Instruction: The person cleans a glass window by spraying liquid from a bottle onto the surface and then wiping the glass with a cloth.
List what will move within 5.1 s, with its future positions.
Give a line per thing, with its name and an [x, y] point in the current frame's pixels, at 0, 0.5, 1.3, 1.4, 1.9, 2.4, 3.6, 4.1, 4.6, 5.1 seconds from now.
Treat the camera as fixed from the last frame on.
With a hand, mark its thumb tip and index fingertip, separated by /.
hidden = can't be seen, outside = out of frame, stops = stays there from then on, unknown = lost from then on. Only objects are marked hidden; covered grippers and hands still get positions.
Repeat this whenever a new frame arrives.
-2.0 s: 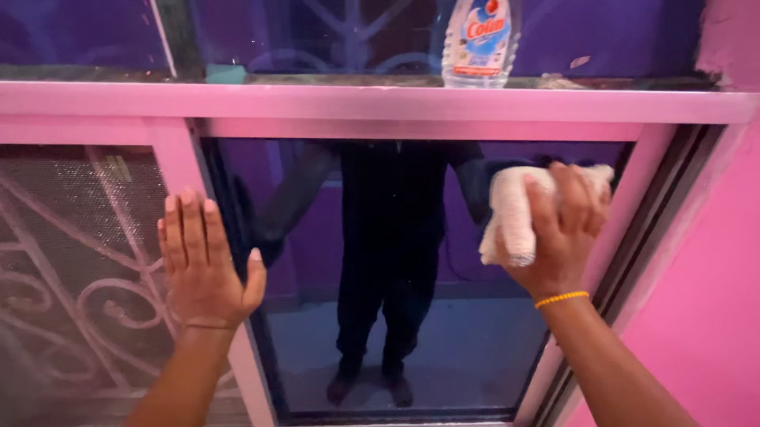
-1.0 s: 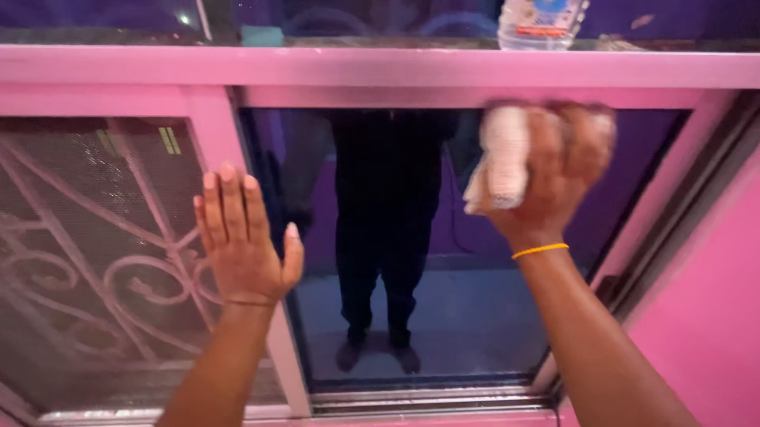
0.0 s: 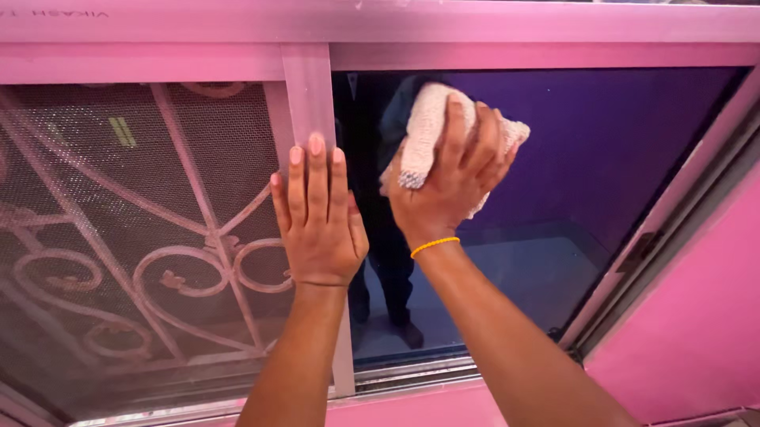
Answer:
white cleaning cloth: [449, 140] [429, 236] [436, 244] [465, 239] [619, 181] [598, 210] [442, 221] [405, 249] [465, 230] [478, 228]
left hand: [345, 194]/[334, 149] [362, 205]/[336, 152] [347, 200]/[320, 150] [343, 202]/[315, 151] [328, 203]/[292, 154] [341, 240]/[303, 206] [352, 243]/[329, 203] [353, 247]/[332, 202] [363, 244]/[332, 202] [348, 248]/[316, 211]
right hand: [408, 140]/[464, 100] [414, 262]/[396, 237] [418, 267]/[399, 241] [447, 269]/[428, 244] [594, 190]/[598, 167] [569, 211]/[636, 196] [416, 221]/[472, 203] [383, 263]/[380, 233] [446, 268]/[427, 236] [452, 256]/[442, 230]

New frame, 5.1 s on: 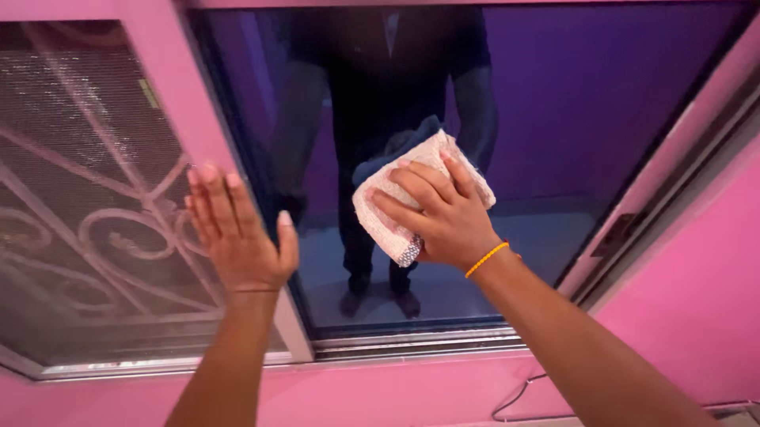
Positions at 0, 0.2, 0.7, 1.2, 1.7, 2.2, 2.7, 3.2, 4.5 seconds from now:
white cleaning cloth: [416, 196] [467, 199] [565, 206] [477, 237] [504, 203] [331, 256] [382, 270] [513, 248] [533, 271]
left hand: [282, 213]/[231, 175] [274, 212]/[216, 176] [266, 225]/[200, 186] [268, 225]/[197, 187] [276, 222]/[217, 186] [279, 225]/[243, 184] [286, 221]/[248, 180] [278, 218]/[229, 183] [297, 247]/[254, 214]
right hand: [389, 225]/[372, 198] [437, 220]/[424, 197] [529, 210]/[575, 178] [456, 229]/[524, 225] [477, 199]/[531, 179] [303, 265]/[308, 233] [375, 292]/[346, 277] [491, 256]/[514, 228] [527, 259]/[578, 272]

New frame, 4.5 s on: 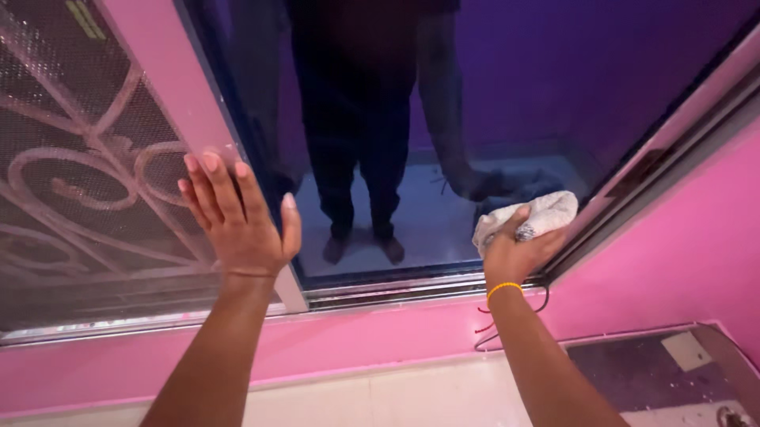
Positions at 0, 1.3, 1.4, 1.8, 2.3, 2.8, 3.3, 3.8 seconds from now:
white cleaning cloth: [526, 221] [450, 229] [518, 214] [584, 219] [564, 226] [562, 242] [555, 248] [408, 274]
dark glass sliding window panel: [457, 113] [457, 113] [457, 113] [457, 113] [444, 136] [440, 129] [422, 135] [281, 156]
left hand: [287, 199]/[238, 162] [293, 206]/[255, 172] [297, 210]/[253, 174] [310, 226]/[243, 171] [291, 259]/[233, 180] [292, 259]/[240, 182] [304, 253]/[241, 185] [297, 254]/[245, 183]
right hand: [521, 208]/[569, 221] [465, 216]/[465, 202] [528, 198]/[543, 180] [582, 206]/[600, 172] [560, 211]/[570, 185] [559, 223]/[562, 205] [548, 227]/[551, 206] [403, 256]/[401, 225]

